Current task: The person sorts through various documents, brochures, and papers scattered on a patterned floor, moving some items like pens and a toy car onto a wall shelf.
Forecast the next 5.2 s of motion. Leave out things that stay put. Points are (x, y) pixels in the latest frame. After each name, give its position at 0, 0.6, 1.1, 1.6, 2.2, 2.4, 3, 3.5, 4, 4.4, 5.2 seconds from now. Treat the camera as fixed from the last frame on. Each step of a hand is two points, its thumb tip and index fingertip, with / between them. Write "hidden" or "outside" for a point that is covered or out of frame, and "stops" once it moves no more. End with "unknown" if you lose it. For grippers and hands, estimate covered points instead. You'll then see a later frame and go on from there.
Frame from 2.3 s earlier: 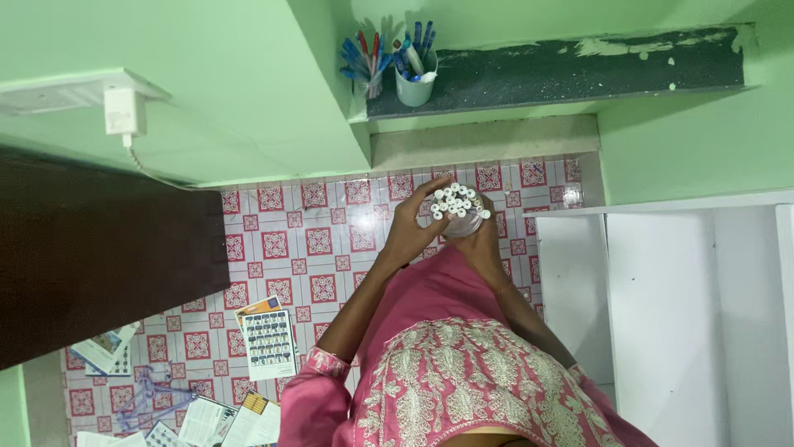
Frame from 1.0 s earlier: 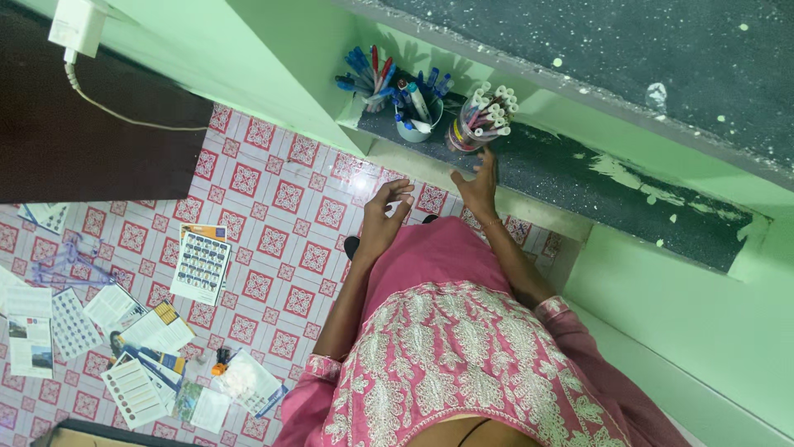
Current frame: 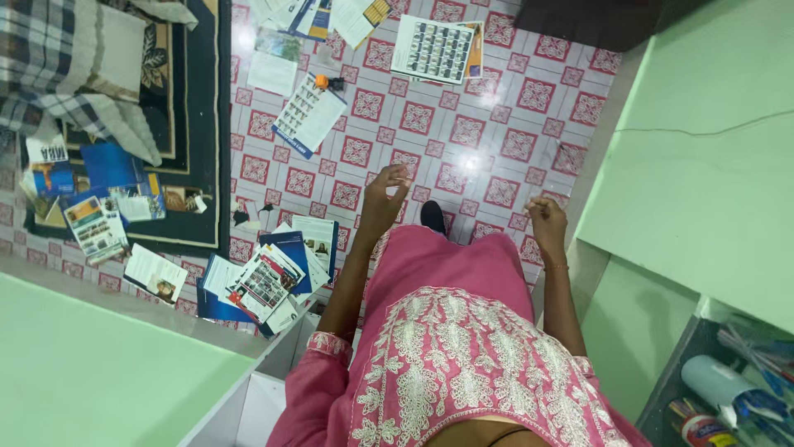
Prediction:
left hand: (407, 185)/(402, 168) (380, 108)/(374, 101) outside outside outside outside outside outside outside outside outside
right hand: (531, 205)/(532, 201) (487, 72)/(485, 72) outside outside outside outside outside outside outside outside outside

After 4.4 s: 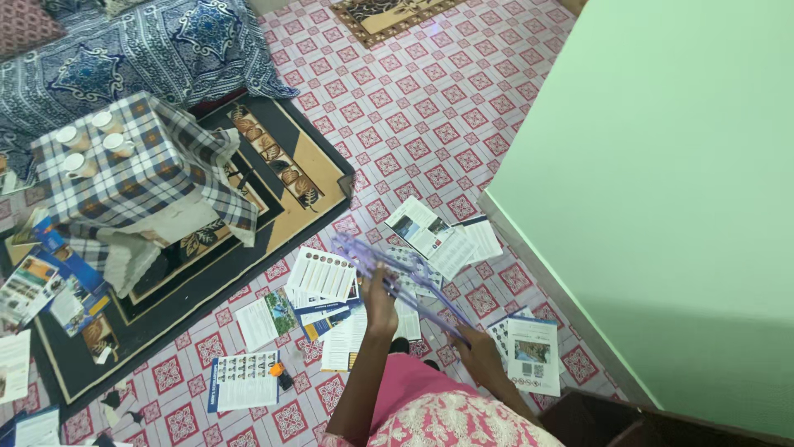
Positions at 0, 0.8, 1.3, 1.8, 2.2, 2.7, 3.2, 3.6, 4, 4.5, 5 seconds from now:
bunch of purple plastic hangers: (404, 281) (334, 344) outside outside outside outside outside outside outside outside outside
left hand: (379, 268)/(382, 269) (262, 395)/(298, 406) outside outside outside outside outside outside outside outside outside
right hand: (451, 337)/(453, 330) (388, 370)/(383, 361) outside outside outside outside outside outside outside outside outside

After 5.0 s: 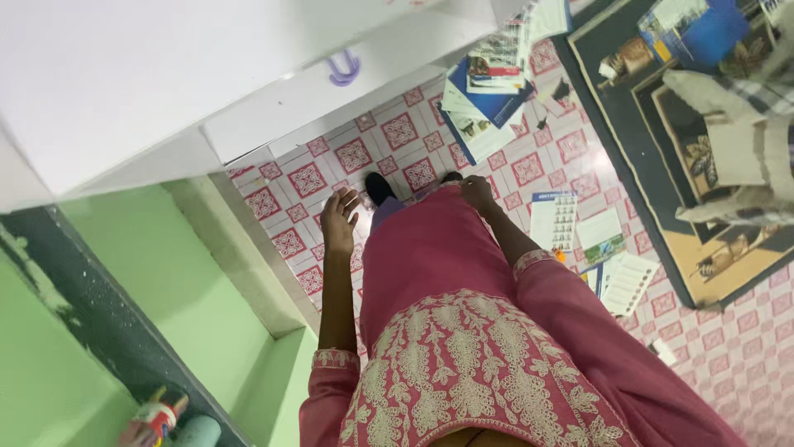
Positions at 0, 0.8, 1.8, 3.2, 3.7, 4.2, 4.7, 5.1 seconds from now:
orange and black toy truck: (553, 260) (553, 260) (553, 260) (621, 279) (696, 326) (727, 379) (580, 411) (502, 426)
small clear plastic container: hidden (573, 275) (573, 275) (656, 326) (727, 376) (703, 426) (543, 445) outside
left hand: (334, 195)/(345, 188) (552, 232)/(550, 235) (613, 281)/(604, 280) (621, 266)/(616, 279) (707, 320)/(696, 327) (743, 373)/(720, 380) (583, 421)/(570, 415) (493, 430)/(483, 427)
right hand: (454, 172)/(456, 173) (592, 336)/(585, 331) (594, 348)/(588, 343) (661, 333)/(648, 318) (741, 392)/(724, 366) (707, 440)/(701, 417) (542, 445)/(540, 434) outside/(413, 439)

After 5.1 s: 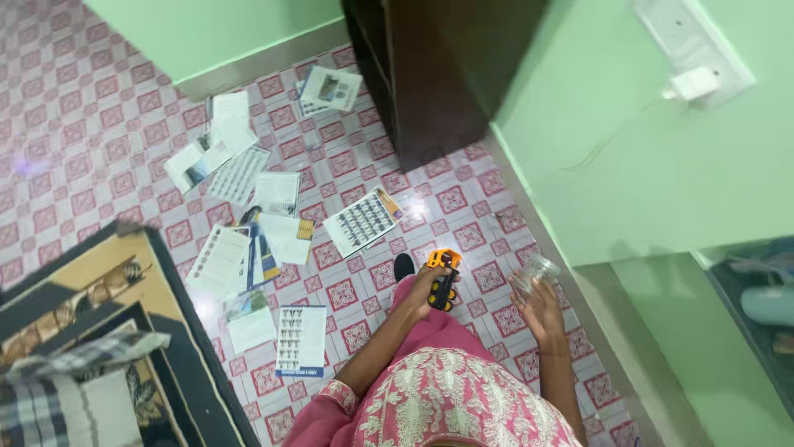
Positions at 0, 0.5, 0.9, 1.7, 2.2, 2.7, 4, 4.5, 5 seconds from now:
orange and black toy truck: (443, 279) (525, 245) (625, 247) outside outside outside hidden hidden hidden
small clear plastic container: (536, 276) (604, 275) (680, 313) outside outside outside hidden hidden hidden
left hand: (450, 272)/(452, 263) (538, 229)/(544, 237) (654, 241)/(657, 246) outside outside outside (631, 439)/outside outside outside
right hand: (536, 281)/(531, 269) (609, 279)/(586, 268) (692, 326)/(663, 300) outside outside outside outside (407, 314)/(392, 302) (333, 436)/(319, 422)

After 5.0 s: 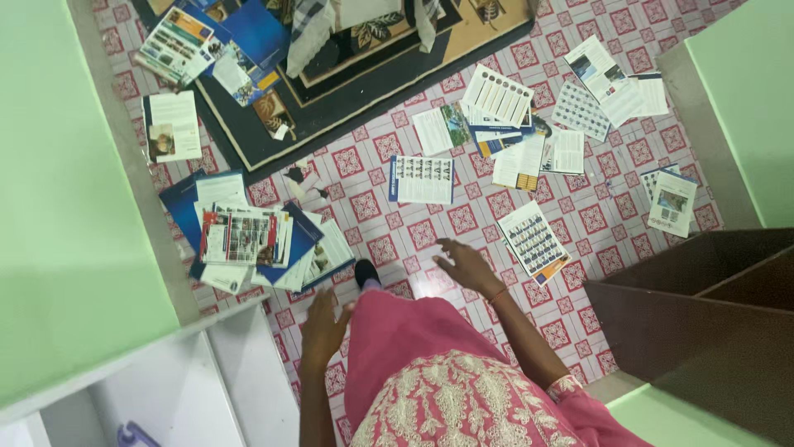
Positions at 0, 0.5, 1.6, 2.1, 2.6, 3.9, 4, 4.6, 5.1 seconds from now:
blue and white scholarship brochure: (422, 180) (422, 180) (422, 180) (418, 177) (414, 156) (412, 164) (392, 182) outside outside
left hand: (354, 303)/(330, 285) (384, 182)/(370, 162) (437, 191)/(437, 198) (434, 186)/(438, 192) (422, 171)/(415, 179) (390, 189)/(379, 186) (374, 214)/(364, 207) outside outside
right hand: (433, 257)/(437, 240) (478, 239)/(487, 232) (449, 189)/(450, 185) (426, 178)/(430, 170) (434, 176)/(424, 167) (446, 147)/(444, 147) (425, 153)/(422, 150) (245, 344)/(237, 338) (93, 417)/(39, 423)

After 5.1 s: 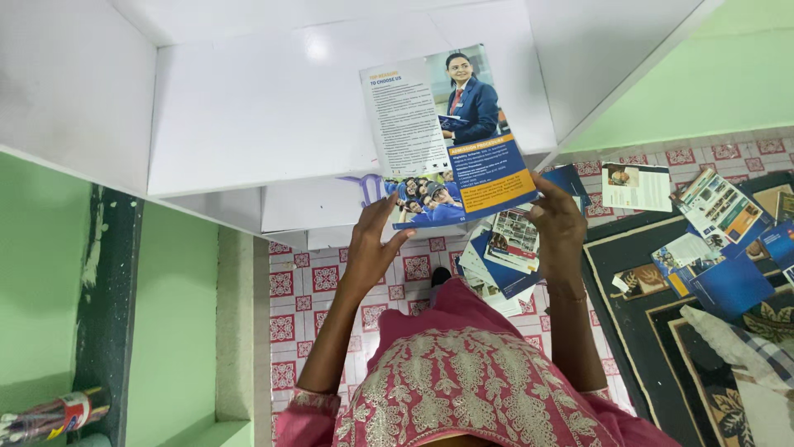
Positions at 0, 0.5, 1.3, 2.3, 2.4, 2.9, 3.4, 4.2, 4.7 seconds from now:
blue and white scholarship brochure: (447, 137) (475, 80) (583, 366) (583, 366) (583, 366) hidden hidden hidden hidden
left hand: (413, 233)/(395, 190) (423, 185)/(409, 155) (424, 192)/(406, 150) (520, 428)/(536, 411) outside/(543, 437) outside outside outside outside
right hand: (531, 211)/(537, 181) (497, 189)/(507, 159) (505, 190)/(520, 163) outside outside outside outside outside outside

